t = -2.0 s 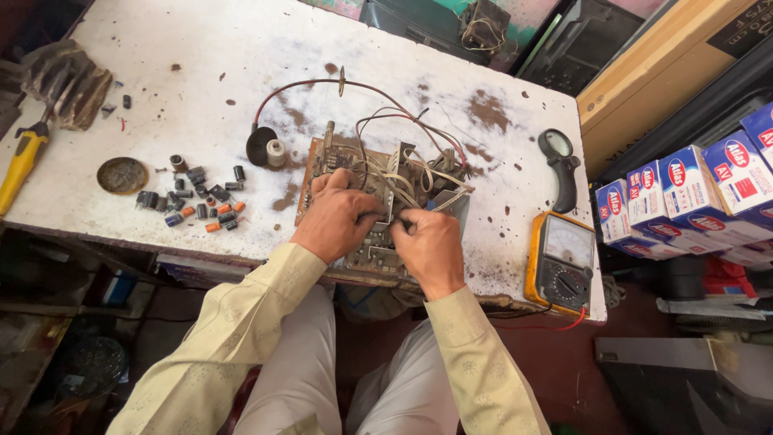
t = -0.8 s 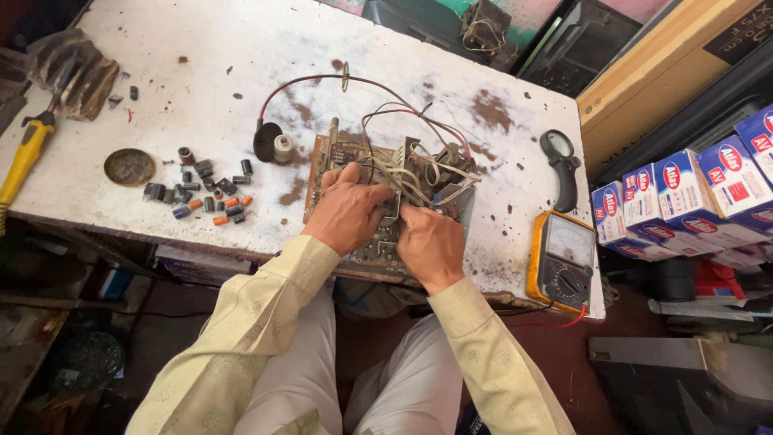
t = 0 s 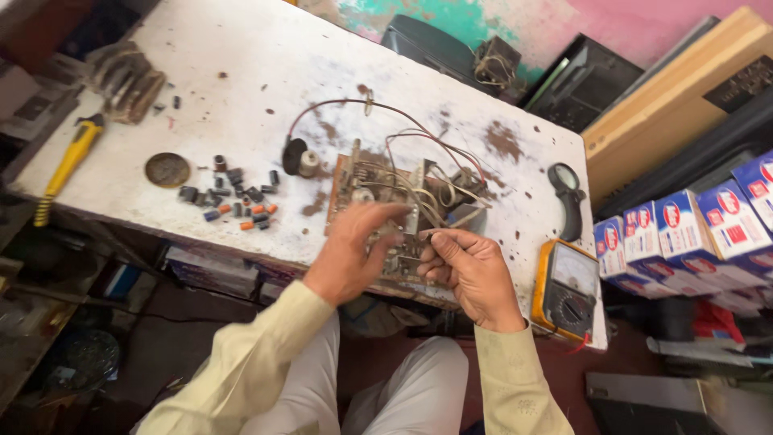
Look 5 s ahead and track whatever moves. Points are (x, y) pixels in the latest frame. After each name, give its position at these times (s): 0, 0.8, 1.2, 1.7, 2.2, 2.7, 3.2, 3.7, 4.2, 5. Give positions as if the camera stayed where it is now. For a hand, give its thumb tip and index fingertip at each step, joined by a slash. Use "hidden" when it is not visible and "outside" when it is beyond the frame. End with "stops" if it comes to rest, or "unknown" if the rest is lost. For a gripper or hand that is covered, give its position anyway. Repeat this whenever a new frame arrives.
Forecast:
circuit board with wires and heat sinks: (401, 215) (401, 215) (401, 215) (401, 215) (401, 215) (401, 215) (401, 215) (401, 215) (409, 212) (432, 105)
left hand: (395, 237)/(403, 208) (296, 235)/(300, 229) (266, 226)/(268, 228) (172, 169)/(166, 154) (158, 303)/(151, 295) (199, 326)/(193, 317) (274, 344)/(275, 329) (284, 353)/(284, 332) (433, 295)/(401, 227) (345, 250)/(333, 221)
right hand: (440, 235)/(425, 235) (302, 231)/(305, 220) (282, 227)/(289, 218) (370, 225)/(368, 219) (366, 290)/(364, 278) (457, 234)/(455, 225) (334, 241)/(333, 229) (457, 200)/(470, 202) (483, 220)/(479, 239) (452, 135)/(471, 131)

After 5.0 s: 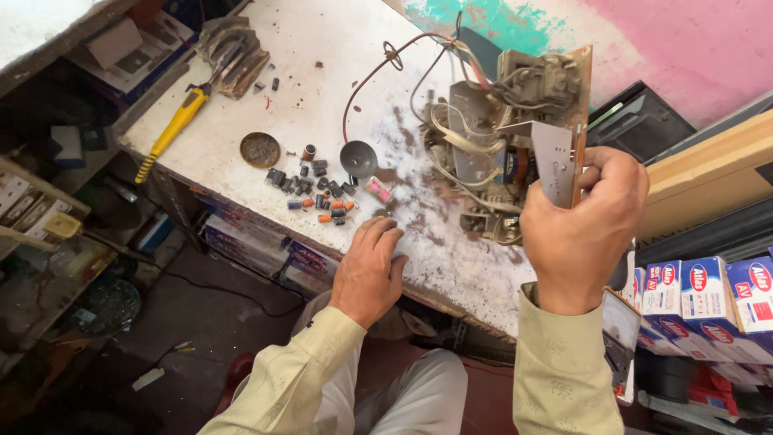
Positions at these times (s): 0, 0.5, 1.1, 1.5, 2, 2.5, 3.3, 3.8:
circuit board with wires and heat sinks: (537, 143) (566, 189) (602, 203) (477, 227) (469, 235) stops
yellow soldering iron: (193, 103) (193, 103) (193, 103) (193, 103) (193, 103) (193, 103) (290, 210) (333, 172)
left hand: (403, 261)/(400, 231) (401, 259)/(404, 238) (484, 331)/(482, 270) (421, 280)/(411, 234) (403, 372)/(383, 323) (184, 234)/(177, 219) (289, 297)/(273, 275) (243, 318)/(242, 308)
right hand: (555, 177)/(578, 178) (635, 235)/(644, 234) (593, 258)/(641, 246) (420, 290)/(460, 250) (454, 340)/(442, 326) (361, 390)/(346, 380) (275, 247)/(276, 225) (335, 160)/(323, 165)

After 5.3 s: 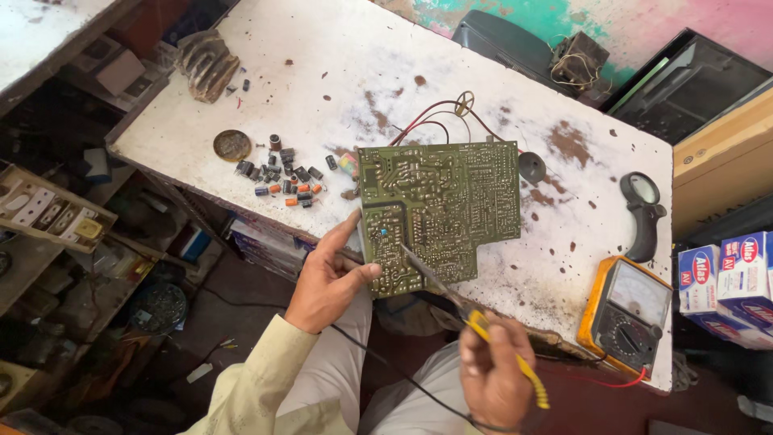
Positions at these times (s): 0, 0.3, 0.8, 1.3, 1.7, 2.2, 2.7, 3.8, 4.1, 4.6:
circuit board with wires and heat sinks: (435, 211) (434, 213) (435, 213) (438, 211) (438, 211) (439, 206) (437, 208) (439, 211) (447, 200) (440, 199)
yellow soldering iron: (478, 323) (455, 307) (457, 306) (467, 304) (467, 296) (464, 289) (452, 298) (508, 348) (340, 190) (286, 156)
left hand: (376, 271)/(358, 212) (371, 274)/(359, 218) (372, 275)/(360, 220) (372, 272)/(362, 215) (371, 270)/(363, 216) (370, 264)/(367, 209) (368, 264)/(362, 208) (370, 268)/(357, 222) (377, 264)/(373, 224) (381, 271)/(377, 237)
right hand: (503, 335)/(493, 323) (474, 307)/(464, 308) (480, 306)/(467, 306) (491, 295)/(473, 296) (492, 289)/(476, 290) (488, 281)/(467, 285) (470, 296)/(466, 306) (536, 349)/(525, 347) (337, 191)/(339, 194) (250, 144)/(260, 154)

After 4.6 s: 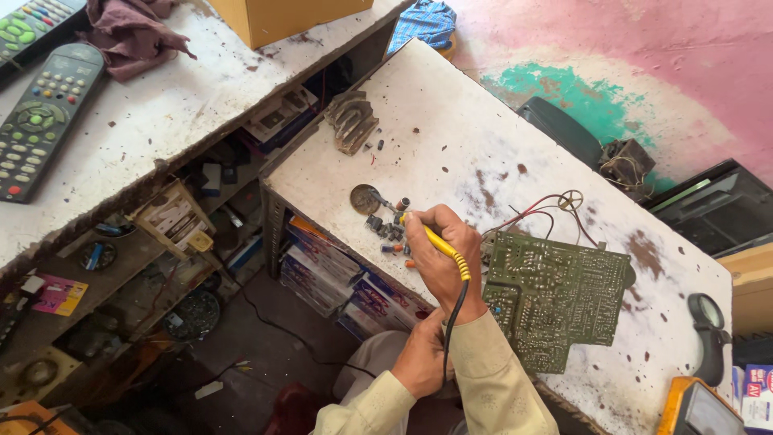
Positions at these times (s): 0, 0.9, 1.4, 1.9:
yellow soldering iron: (417, 226) (556, 405) (546, 400) (546, 394)
left hand: (483, 352)/(478, 315) (474, 351)/(465, 296) stops
right hand: (409, 218)/(408, 225) (578, 408)/(563, 409) (567, 403)/(554, 404) (565, 391)/(550, 393)

